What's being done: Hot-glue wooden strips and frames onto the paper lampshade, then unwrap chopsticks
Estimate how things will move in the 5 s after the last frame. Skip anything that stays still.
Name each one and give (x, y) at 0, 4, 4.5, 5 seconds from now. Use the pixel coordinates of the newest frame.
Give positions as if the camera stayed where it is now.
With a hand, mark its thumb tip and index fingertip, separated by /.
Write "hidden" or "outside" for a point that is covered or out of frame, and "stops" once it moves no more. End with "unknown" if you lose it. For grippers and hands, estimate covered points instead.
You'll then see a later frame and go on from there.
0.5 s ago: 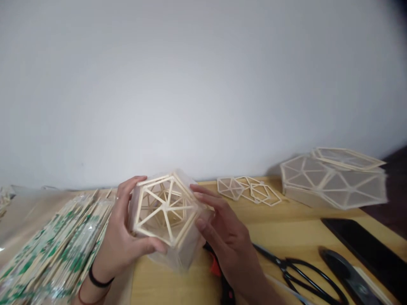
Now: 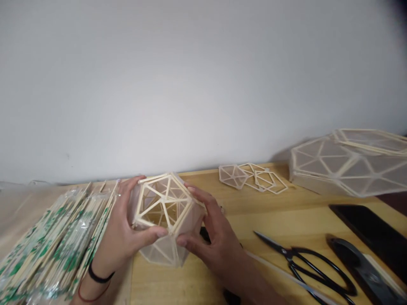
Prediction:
small paper lampshade with wooden pentagon frame: (165, 217) (167, 210) stops
left hand: (162, 220)/(145, 177) (169, 262)/(140, 187) (168, 261)/(140, 187) unknown
right hand: (176, 236)/(187, 189) (193, 222)/(195, 215) stops

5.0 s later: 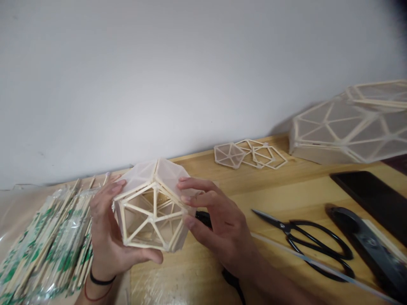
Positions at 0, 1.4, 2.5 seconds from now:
right hand: (184, 215)/(184, 210) (181, 215)/(185, 208) (181, 214)/(177, 204)

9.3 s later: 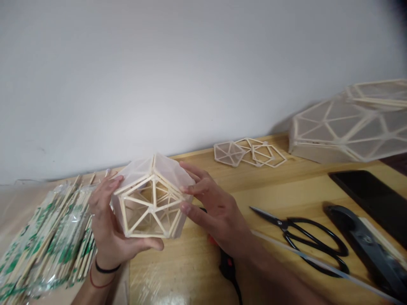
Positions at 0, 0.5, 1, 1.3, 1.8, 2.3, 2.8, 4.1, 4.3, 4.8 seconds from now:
small paper lampshade with wooden pentagon frame: (153, 195) (153, 198) (153, 199) (154, 200) (156, 200) (156, 199) (155, 199) (156, 203) (153, 206) (154, 207)
right hand: (181, 205)/(183, 198) (183, 205)/(186, 198) (182, 211)/(190, 199) (182, 212)/(189, 199) (186, 212)/(194, 202) (186, 211)/(194, 204) (185, 211)/(194, 203) (190, 200)/(203, 193) stops

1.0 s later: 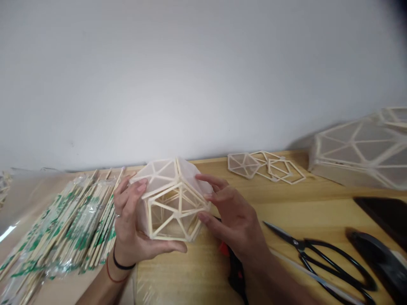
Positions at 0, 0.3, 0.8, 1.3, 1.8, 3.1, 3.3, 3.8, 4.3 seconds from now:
right hand: (198, 214)/(207, 204) (197, 215)/(206, 203) (201, 216)/(211, 207) (202, 215)/(212, 208) (201, 215)/(211, 208) (206, 205)/(220, 200) (207, 203)/(221, 198) stops

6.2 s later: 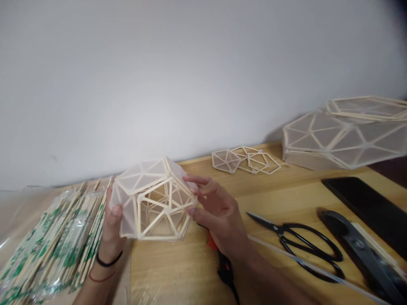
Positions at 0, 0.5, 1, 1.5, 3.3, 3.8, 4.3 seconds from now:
small paper lampshade with wooden pentagon frame: (154, 199) (152, 201) (151, 201) (147, 200) (144, 206) (146, 206) (143, 203)
right hand: (185, 207)/(196, 199) (184, 210)/(194, 201) (180, 210)/(188, 199) (177, 211)/(180, 195) (179, 211)/(179, 197) (175, 219)/(172, 193) (177, 216)/(173, 192)

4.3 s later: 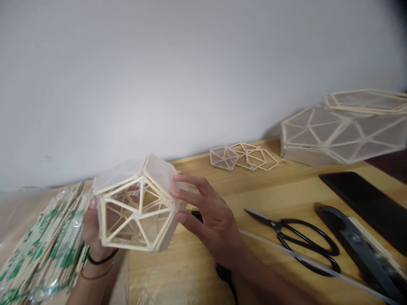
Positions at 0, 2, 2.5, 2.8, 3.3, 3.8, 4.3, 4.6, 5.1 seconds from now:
small paper lampshade with wooden pentagon frame: (139, 202) (150, 200) (149, 199) (152, 199) stops
left hand: (93, 195)/(115, 181) (112, 201)/(119, 184) unknown
right hand: (174, 215)/(169, 191) (186, 200)/(186, 186) (184, 204)/(184, 189) (186, 203)/(186, 189) (187, 203)/(188, 192) stops

